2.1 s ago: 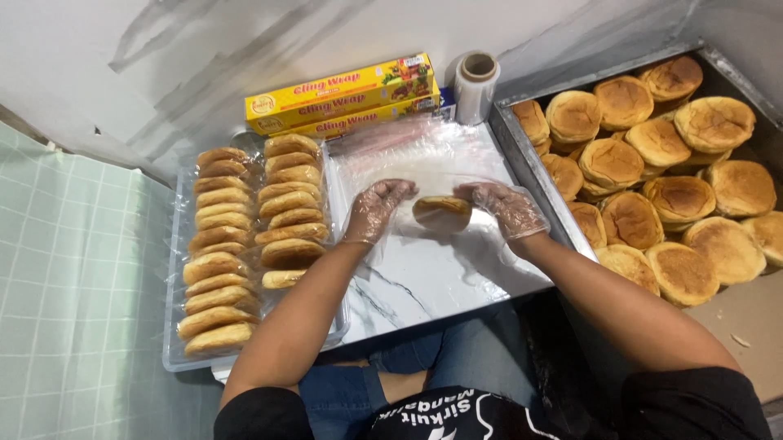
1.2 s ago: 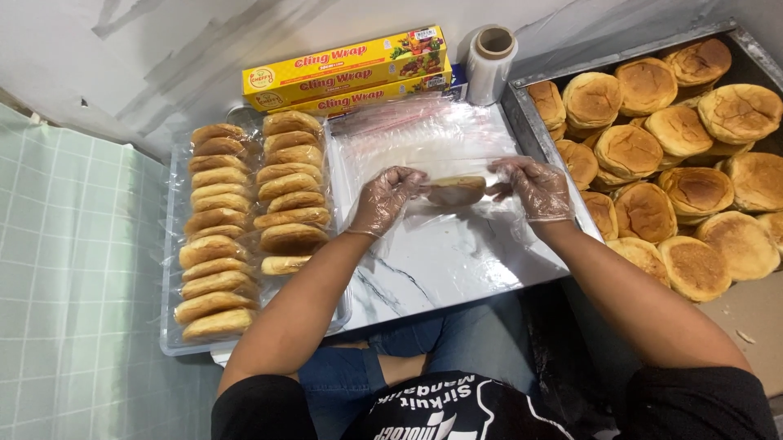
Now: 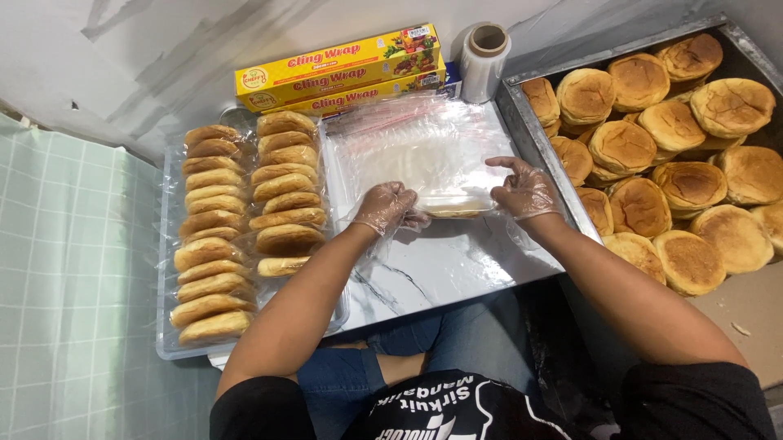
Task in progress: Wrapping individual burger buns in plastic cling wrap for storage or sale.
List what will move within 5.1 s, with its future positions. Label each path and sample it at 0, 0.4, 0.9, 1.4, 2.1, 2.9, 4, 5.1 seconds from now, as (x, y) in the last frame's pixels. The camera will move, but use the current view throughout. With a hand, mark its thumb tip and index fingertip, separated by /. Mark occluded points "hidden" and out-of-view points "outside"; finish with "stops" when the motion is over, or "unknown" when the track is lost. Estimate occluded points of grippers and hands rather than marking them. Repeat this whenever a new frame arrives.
burger bun in clear plastic wrapper: (454, 210) (452, 210) (446, 214) (447, 204) (440, 222) (447, 218) (446, 252) (443, 215)
left hand: (417, 198)/(409, 204) (417, 201)/(408, 206) (406, 197)/(400, 203) (424, 194)/(402, 149) (417, 179)/(412, 190) (433, 209)/(428, 204) (442, 252)/(432, 241) (440, 219)/(431, 212)
right hand: (498, 194)/(489, 166) (505, 199)/(498, 158) (445, 236)/(433, 206) (456, 219)/(458, 196) (459, 223)/(462, 206) (466, 209)/(466, 198) (457, 238)/(454, 220) (470, 218)/(468, 193)

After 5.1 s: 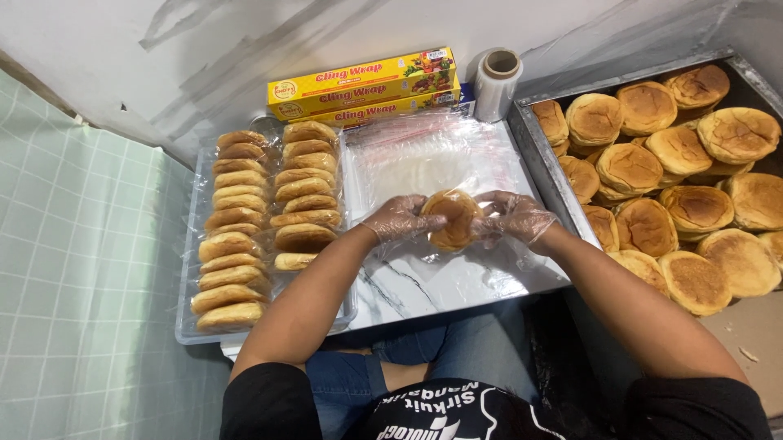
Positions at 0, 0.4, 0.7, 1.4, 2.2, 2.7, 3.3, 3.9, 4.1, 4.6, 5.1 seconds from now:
burger bun in clear plastic wrapper: (450, 220) (450, 228) (436, 186) (285, 297) (303, 275) (305, 274) (304, 265) (304, 262) stops
left hand: (447, 222)/(439, 216) (449, 224)/(442, 219) (436, 184)/(429, 177) (277, 314)/(285, 277) (284, 274)/(290, 280) (328, 281)/(329, 256) (300, 275)/(297, 281) (329, 275)/(315, 288) (328, 284)/(317, 296) (332, 273)/(316, 283) (366, 280)/(354, 276)
right hand: (476, 224)/(475, 202) (487, 203)/(486, 204) (501, 174)/(493, 190) (506, 172)/(499, 185) (502, 174)/(495, 186) (499, 177)/(494, 187) (500, 177)/(495, 187) (498, 178)/(497, 187) (497, 178)/(496, 187) (494, 181)/(494, 189) (491, 188)/(490, 193)

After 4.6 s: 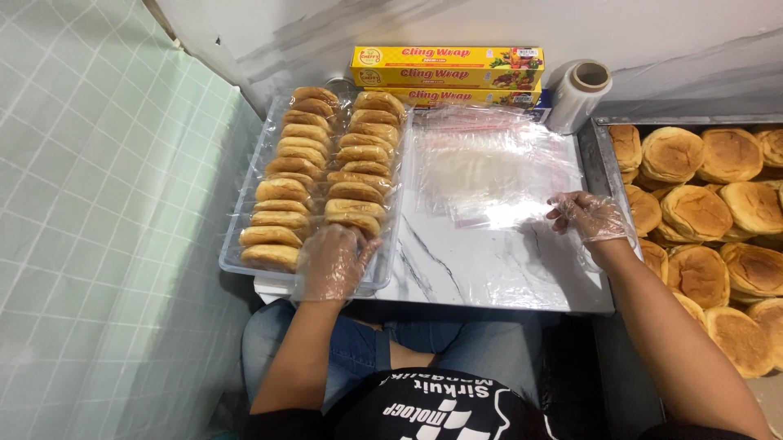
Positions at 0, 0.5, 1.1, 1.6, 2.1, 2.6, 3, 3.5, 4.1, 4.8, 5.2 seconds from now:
clear plastic bag: hidden hidden (492, 195) (487, 201) (485, 203) (501, 200) (500, 218) (515, 233) (506, 234) (497, 242) (495, 246)
left hand: (379, 244)/(360, 250) (411, 258)/(399, 252) (470, 205)/(463, 189) (462, 203)/(465, 182) (463, 191)/(456, 188) (471, 196)/(473, 193) (495, 253)/(503, 220) (492, 198)/(498, 191) (490, 207)/(490, 204) (495, 214)/(498, 218) (494, 219)/(495, 212)
right hand: (556, 195)/(552, 203) (553, 201)/(549, 206) (543, 218)/(536, 212) (532, 226)/(527, 223) (528, 223)/(523, 220) (574, 180)/(532, 199) (553, 204)/(547, 186) (546, 213)/(548, 183) (518, 225)/(528, 210) (501, 234)/(505, 217) (507, 232)/(512, 208)

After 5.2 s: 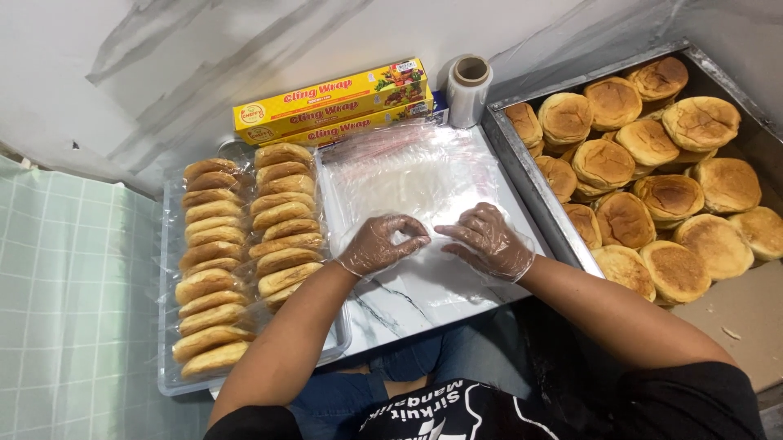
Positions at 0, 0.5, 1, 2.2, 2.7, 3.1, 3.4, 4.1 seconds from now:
clear plastic bag: (437, 265) (440, 267) (447, 286) (413, 283) (411, 265) (414, 264) (416, 264) (440, 231)
left hand: (427, 240)/(426, 232) (428, 241)/(426, 237) (421, 232)/(423, 228) (427, 243)/(431, 242) (417, 257)/(433, 215) (421, 231)/(434, 223) (444, 261)/(454, 249) (420, 238)/(435, 214)
right hand: (443, 248)/(438, 226) (444, 259)/(440, 239) (456, 257)/(441, 223) (431, 274)/(417, 272) (454, 241)/(435, 236) (439, 271)/(423, 265) (435, 268)/(431, 248) (453, 229)/(449, 215)

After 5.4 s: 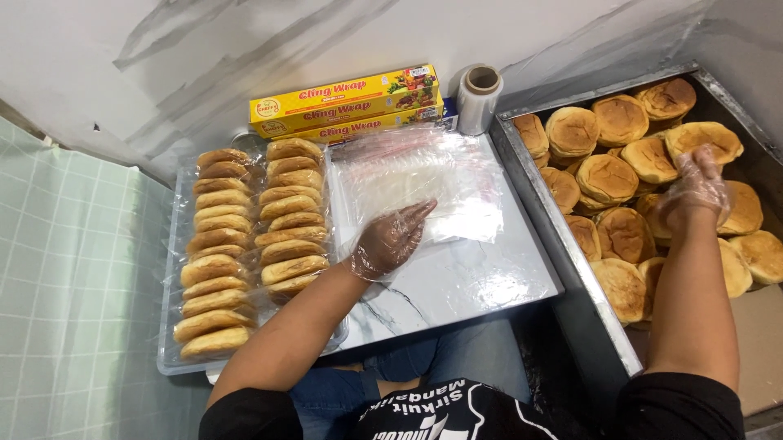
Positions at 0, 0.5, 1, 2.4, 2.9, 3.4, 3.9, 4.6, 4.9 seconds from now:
clear plastic bag: (440, 208) (439, 209) (437, 206) (444, 202) (440, 189) (441, 212) (442, 214) (434, 208) (436, 204)
golden burger bun with cracked top: (705, 143) (722, 150) (451, 264) (450, 203) (454, 193) (443, 213) (442, 210) (427, 197) (425, 195)
left hand: (421, 224)/(429, 204) (423, 223)/(428, 203) (429, 216)/(431, 202) (455, 269)/(473, 248) (392, 214)/(373, 168) (387, 187)/(398, 175) (422, 217)/(416, 186) (419, 218)/(403, 182) (415, 213)/(397, 170)
right hand: (677, 156)/(694, 154) (732, 180)/(750, 175) (494, 253)/(473, 235) (468, 226)/(472, 219) (472, 210)/(466, 193) (460, 219)/(458, 200) (469, 219)/(470, 202) (529, 213)/(513, 169) (522, 193)/(514, 188)

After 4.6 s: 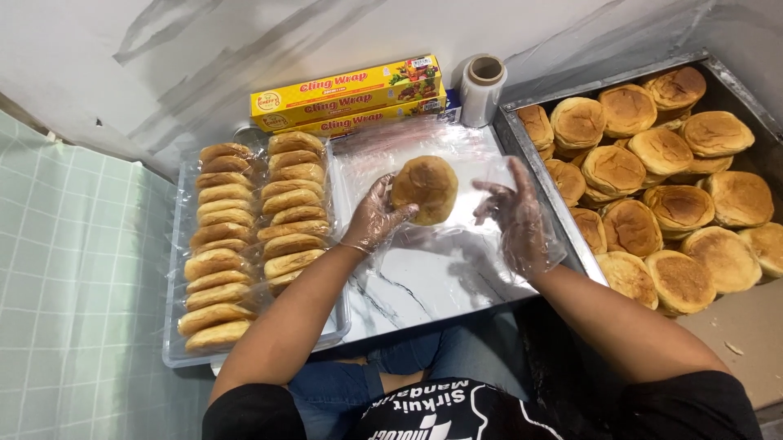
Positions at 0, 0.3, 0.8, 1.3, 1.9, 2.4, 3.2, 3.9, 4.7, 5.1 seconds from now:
golden burger bun with cracked top: (425, 189) (422, 187) (430, 192) (438, 208) (439, 210) (448, 191) (447, 194) (442, 193) (440, 200) (431, 212)
left hand: (416, 210)/(401, 175) (413, 205)/(394, 162) (416, 209)/(401, 168) (427, 222)/(417, 171) (430, 225)/(417, 179) (467, 273)/(472, 236) (457, 242)/(452, 239) (405, 202)/(383, 169) (400, 194)/(407, 187) (433, 222)/(427, 202)
right hand: (526, 203)/(511, 160) (520, 184)/(513, 179) (480, 200)/(475, 202) (457, 223)/(455, 199) (455, 223)/(462, 202) (467, 219)/(465, 207) (449, 213)/(462, 209) (456, 215)/(458, 196) (471, 212)/(470, 191) (470, 204)/(462, 187)

